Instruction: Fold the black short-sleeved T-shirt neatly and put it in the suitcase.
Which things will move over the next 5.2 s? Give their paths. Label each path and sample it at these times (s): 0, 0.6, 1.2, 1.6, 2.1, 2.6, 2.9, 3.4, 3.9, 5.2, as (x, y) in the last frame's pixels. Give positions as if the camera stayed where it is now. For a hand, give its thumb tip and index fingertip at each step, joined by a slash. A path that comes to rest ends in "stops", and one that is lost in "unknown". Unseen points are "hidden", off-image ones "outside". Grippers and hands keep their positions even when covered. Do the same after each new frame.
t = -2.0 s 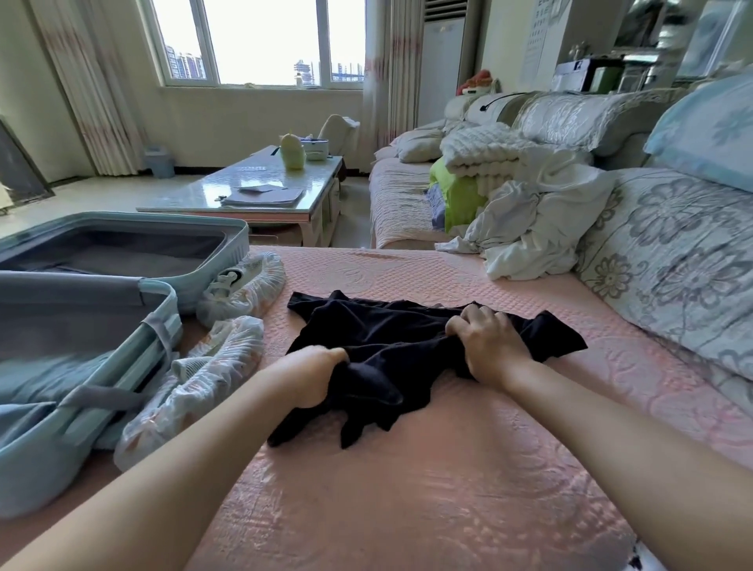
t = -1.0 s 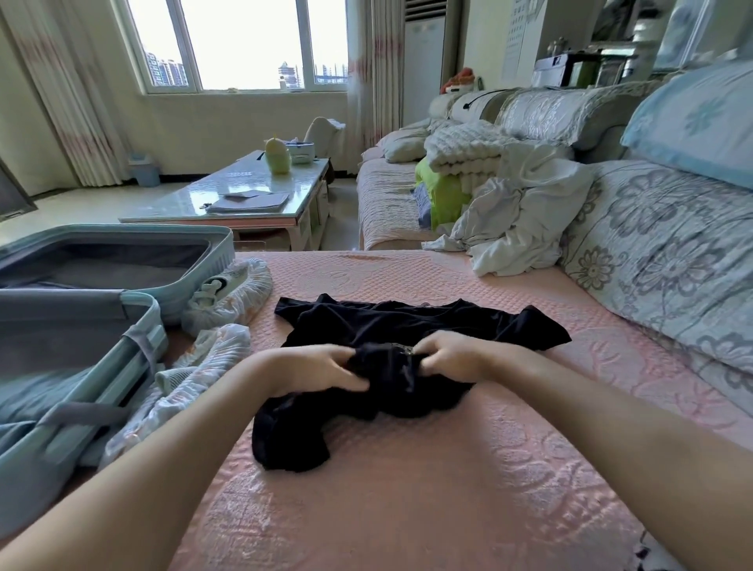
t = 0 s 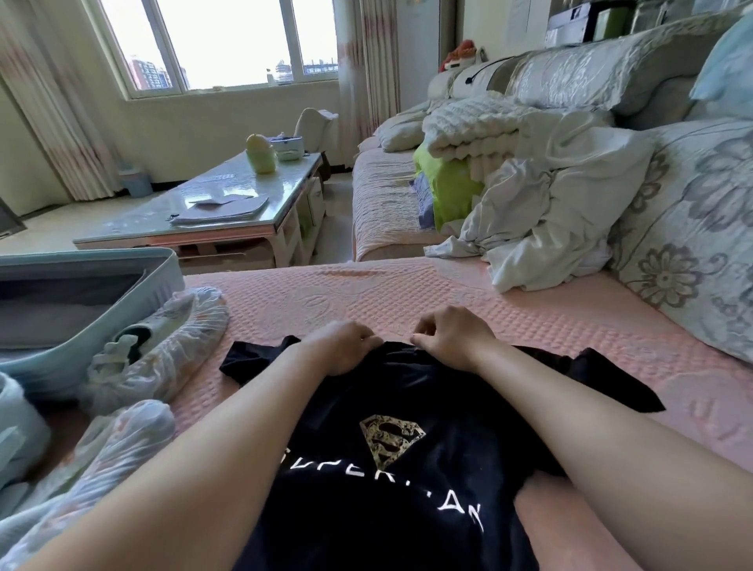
black short-sleeved T-shirt: (394, 459) (406, 436) (411, 410) (444, 398) (489, 406) (456, 442) (460, 538) (447, 541) outside (421, 560)
left hand: (378, 343)/(375, 344) (370, 327)/(370, 295) (381, 318)/(376, 284) (462, 320)/(461, 287) (527, 325)/(525, 287) (498, 381)/(492, 341) (499, 496)/(504, 446) outside outside (279, 427)/(302, 436)
right hand: (411, 336)/(414, 341) (474, 348)/(473, 324) (482, 327)/(479, 292) (542, 315)/(541, 315) (604, 317)/(589, 275) (550, 372)/(544, 345) (574, 491)/(500, 440) outside outside (355, 435)/(336, 441)

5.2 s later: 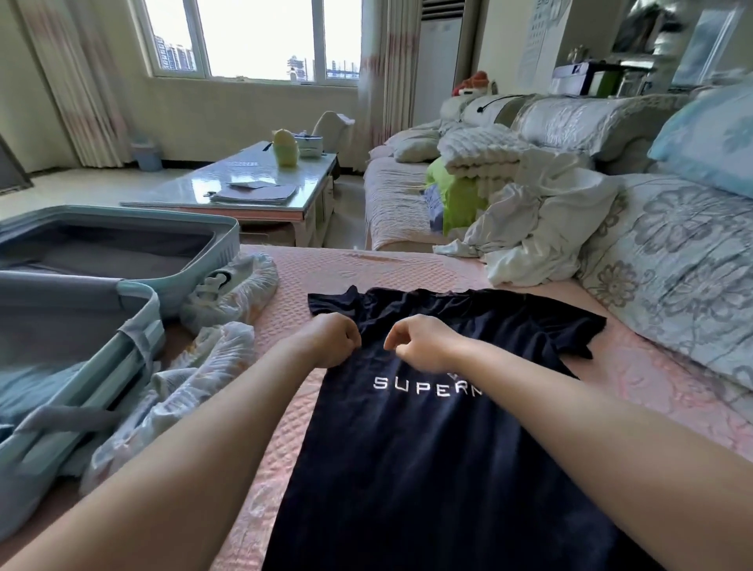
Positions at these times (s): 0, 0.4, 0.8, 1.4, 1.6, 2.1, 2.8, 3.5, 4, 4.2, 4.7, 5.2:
black short-sleeved T-shirt: (435, 424) (429, 389) (425, 382) (421, 380) (424, 386) (452, 431) (472, 450) (456, 349) (446, 327) (443, 329) (457, 381) (455, 410)
left hand: (344, 341)/(360, 347) (329, 300)/(340, 287) (319, 292)/(324, 288) (366, 313)/(363, 295) (363, 314)/(361, 297) (456, 394)/(458, 361) outside/(525, 531) (404, 314)/(407, 318) (429, 374)/(442, 343) (381, 361)/(401, 344) (379, 423)/(413, 403) (392, 418)/(422, 377)
right hand: (398, 347)/(385, 351) (386, 297)/(377, 292) (379, 291)/(374, 288) (405, 306)/(406, 293) (430, 306)/(426, 288) (492, 409)/(480, 373) (581, 556)/(573, 546) (519, 317)/(511, 314) (500, 379)/(471, 342) (519, 364)/(483, 339) (557, 425)/(508, 415) (568, 398)/(521, 369)

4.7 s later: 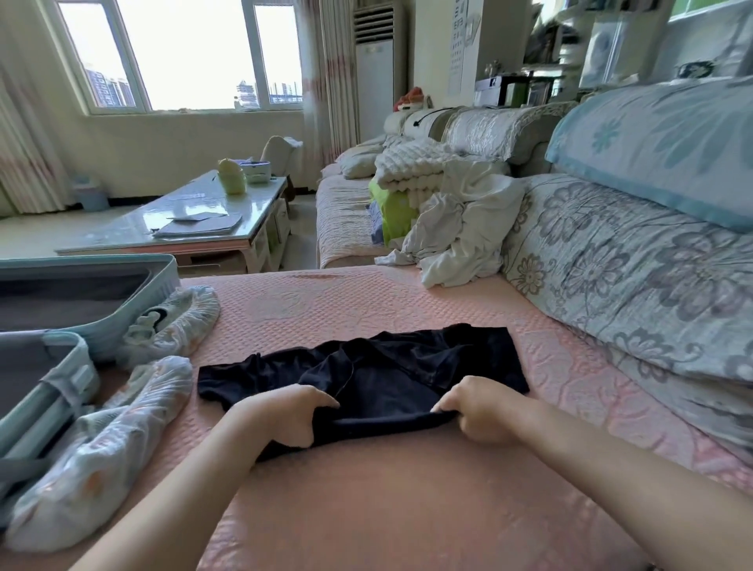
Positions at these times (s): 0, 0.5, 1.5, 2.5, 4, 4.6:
black short-sleeved T-shirt: (376, 383) (382, 409) (350, 392) (369, 395) (382, 405) (365, 426)
left hand: (305, 432)/(341, 408) (322, 426)/(350, 383) (446, 348)/(441, 317) (443, 451)/(436, 429) (228, 469)/(221, 450) (273, 388)/(273, 351)
right hand: (463, 408)/(426, 407) (481, 383)/(441, 363) (486, 328)/(495, 326) (497, 384)/(485, 375) (362, 475)/(332, 431) (347, 363)/(331, 357)

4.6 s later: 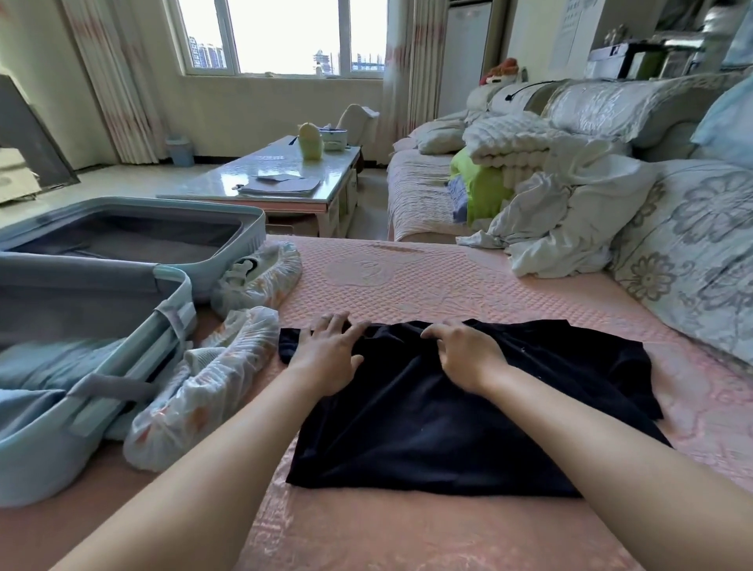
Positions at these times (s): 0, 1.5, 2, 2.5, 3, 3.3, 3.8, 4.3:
black short-sleeved T-shirt: (453, 412) (474, 401) (477, 407) (478, 407) (459, 406) (446, 402) (441, 397) (452, 421)
left hand: (360, 355)/(362, 317) (297, 409)/(306, 385) (319, 403)/(308, 408) (333, 423)/(332, 392) (413, 358)/(373, 346) (600, 399)/(582, 364) (639, 435)/(643, 423) (490, 390)/(487, 382)
right hand: (440, 343)/(421, 334) (374, 424)/(368, 384) (370, 438)/(364, 397) (398, 422)/(390, 380) (532, 394)/(527, 366) (607, 360)/(592, 347) (610, 347)/(625, 339) (497, 290)/(495, 292)

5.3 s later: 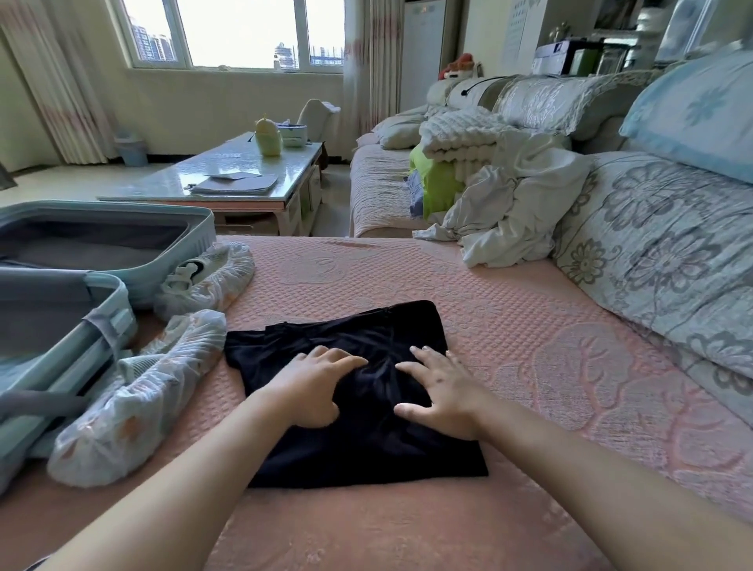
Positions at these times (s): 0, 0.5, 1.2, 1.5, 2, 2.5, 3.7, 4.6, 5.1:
black short-sleeved T-shirt: (365, 400) (352, 402) (342, 396) (357, 390) (410, 371) (402, 393) (411, 402) (419, 400) (413, 396)
left hand: (336, 407)/(367, 358) (329, 363)/(348, 361) (258, 499)/(305, 416) (272, 410)/(285, 398) (414, 406)/(454, 400) (359, 387)/(379, 342) (380, 319)/(388, 304) (449, 405)/(440, 357) (486, 388)/(476, 376)
right hand: (394, 408)/(396, 358) (377, 429)/(379, 361) (360, 430)/(352, 388) (359, 437)/(366, 391) (458, 362)/(443, 339) (396, 392)/(405, 337) (437, 328)/(438, 306) (490, 380)/(469, 395) (463, 332)/(464, 314)

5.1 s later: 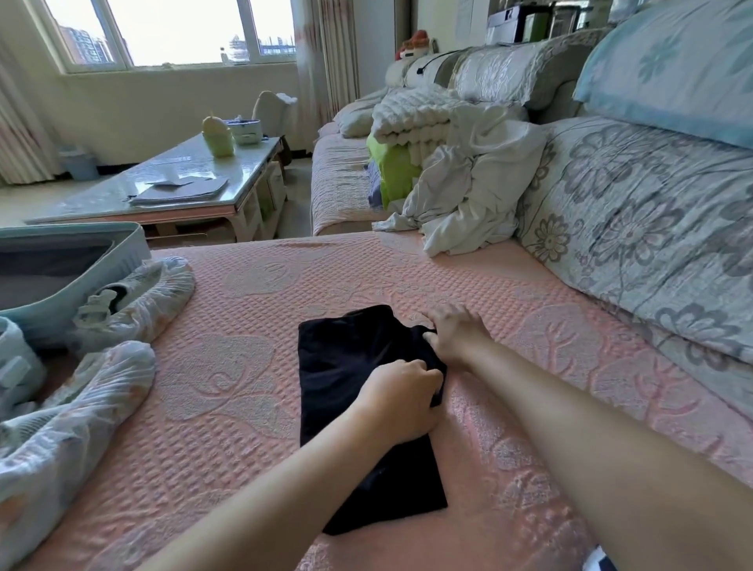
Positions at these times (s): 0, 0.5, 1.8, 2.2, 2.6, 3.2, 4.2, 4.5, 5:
black short-sleeved T-shirt: (371, 412) (372, 417) (370, 420) (368, 422) (355, 417) (349, 399) (352, 363) (351, 363) (348, 383)
left hand: (445, 397)/(435, 383) (370, 381)/(372, 386) (354, 344)/(351, 324) (358, 371)/(352, 330) (361, 470)/(347, 394) (326, 481)/(357, 439) (362, 403)/(354, 344) (329, 413)/(332, 350) (309, 399)/(303, 393)
right hand: (423, 332)/(423, 311) (402, 331)/(416, 329) (361, 360)/(363, 324) (361, 383)/(364, 338) (358, 435)/(350, 383) (406, 460)/(354, 415) (379, 363)/(367, 351) (382, 412)/(371, 347) (389, 394)/(379, 374)

